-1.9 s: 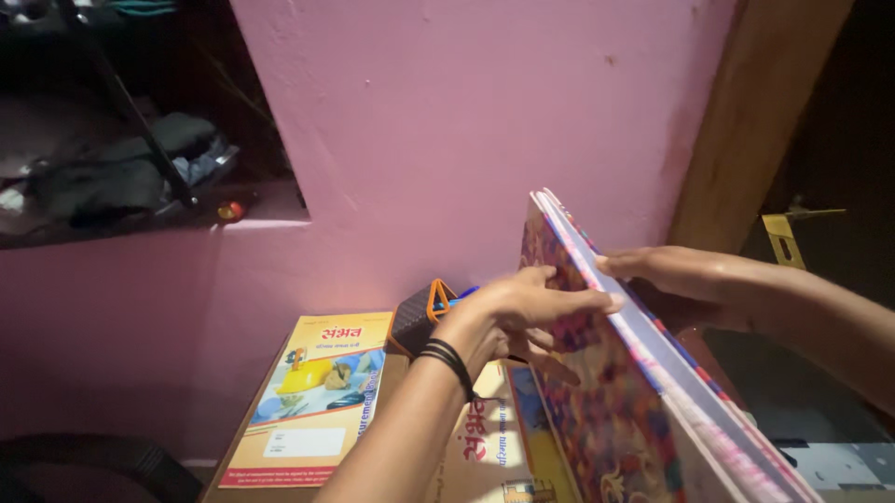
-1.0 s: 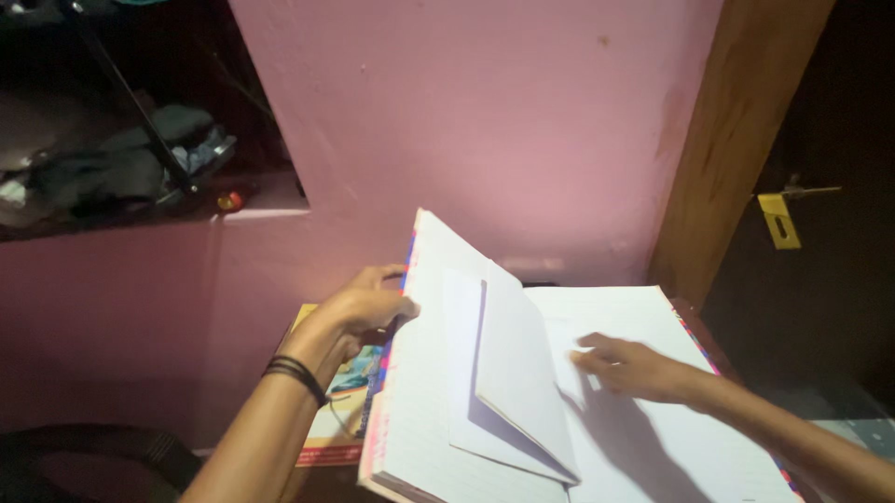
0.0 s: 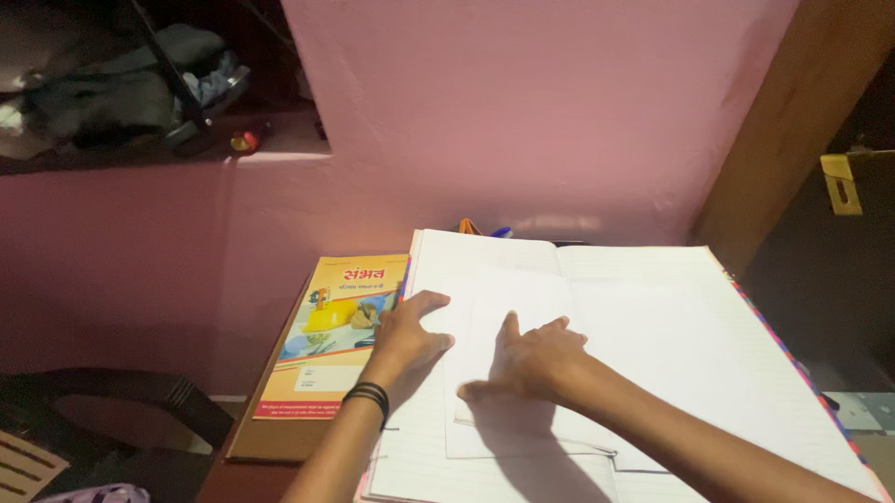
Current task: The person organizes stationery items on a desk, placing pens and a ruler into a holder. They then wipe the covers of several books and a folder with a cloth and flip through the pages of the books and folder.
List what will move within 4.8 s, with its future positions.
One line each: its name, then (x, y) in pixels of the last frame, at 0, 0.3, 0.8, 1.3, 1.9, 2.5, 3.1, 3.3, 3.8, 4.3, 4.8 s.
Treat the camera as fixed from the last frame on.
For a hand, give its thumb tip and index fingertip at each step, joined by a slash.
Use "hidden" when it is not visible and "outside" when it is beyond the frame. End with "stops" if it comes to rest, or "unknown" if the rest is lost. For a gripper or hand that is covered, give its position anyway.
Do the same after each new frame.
large register with multicolored cover: (587, 377) (604, 350) stops
folded white letterhead sheets: (529, 363) (529, 363) (521, 355) (567, 317) (581, 315) (538, 295) (555, 286) (566, 292) (547, 291) (552, 294) (554, 295)
left hand: (447, 343)/(443, 303) (479, 365)/(459, 326) (478, 362)/(431, 329) (492, 341)/(420, 276) (513, 296)/(475, 258) (467, 287)/(461, 291) (550, 276)/(484, 237) (574, 229)/(553, 250) (570, 259)/(554, 255) (552, 272)/(540, 263) (561, 258)/(557, 262)
right hand: (469, 399)/(521, 313) (530, 450)/(525, 314) (540, 431)/(516, 335) (620, 280)/(626, 273) (631, 268)/(640, 264) (603, 281)/(614, 290) (595, 227)/(611, 243) (575, 197)/(564, 222) (536, 224)/(539, 241) (554, 234)/(551, 255) (553, 236)/(560, 259)

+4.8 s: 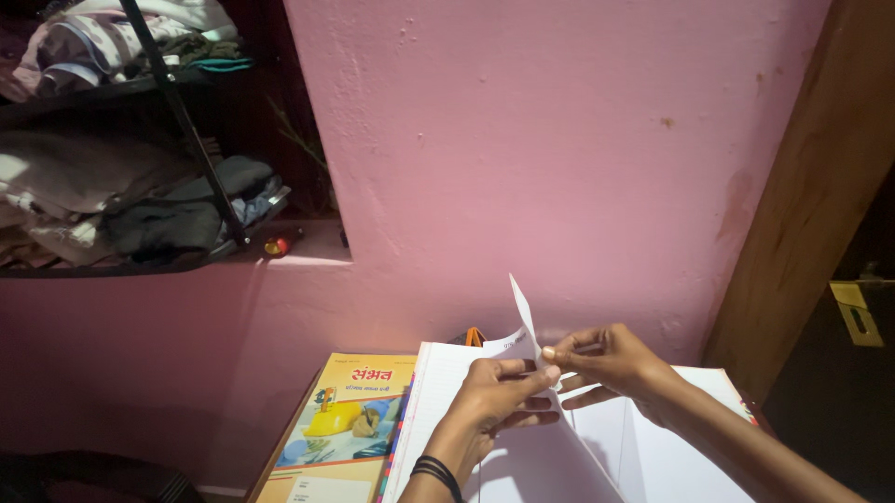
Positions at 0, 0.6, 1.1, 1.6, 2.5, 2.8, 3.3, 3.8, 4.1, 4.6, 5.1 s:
large register with multicolored cover: (594, 447) (594, 447) (594, 447) (594, 447) (594, 447) (594, 447) (594, 447) (594, 447) (594, 447) (594, 447) outside
folded white letterhead sheets: (548, 408) (550, 413) (550, 416) (552, 412) (547, 407) (558, 439) (577, 397) (628, 417) (645, 462) (635, 475) (652, 490)
left hand: (554, 372)/(553, 373) (561, 379)/(554, 379) (556, 380)/(557, 378) (546, 373)/(551, 374) (457, 347)/(462, 352) (581, 366)/(590, 359) (461, 339)/(477, 357) (564, 407)/(555, 380) (582, 451)/(535, 409) (432, 439)/(372, 402) (418, 427)/(385, 410)
right hand: (548, 349)/(556, 370) (551, 354)/(552, 374) (547, 353)/(551, 372) (556, 353)/(555, 369) (625, 340)/(619, 349) (581, 341)/(588, 364) (636, 364)/(630, 356) (657, 299)/(643, 307) (624, 375)/(628, 372) (584, 462)/(571, 398) (592, 496)/(561, 395)

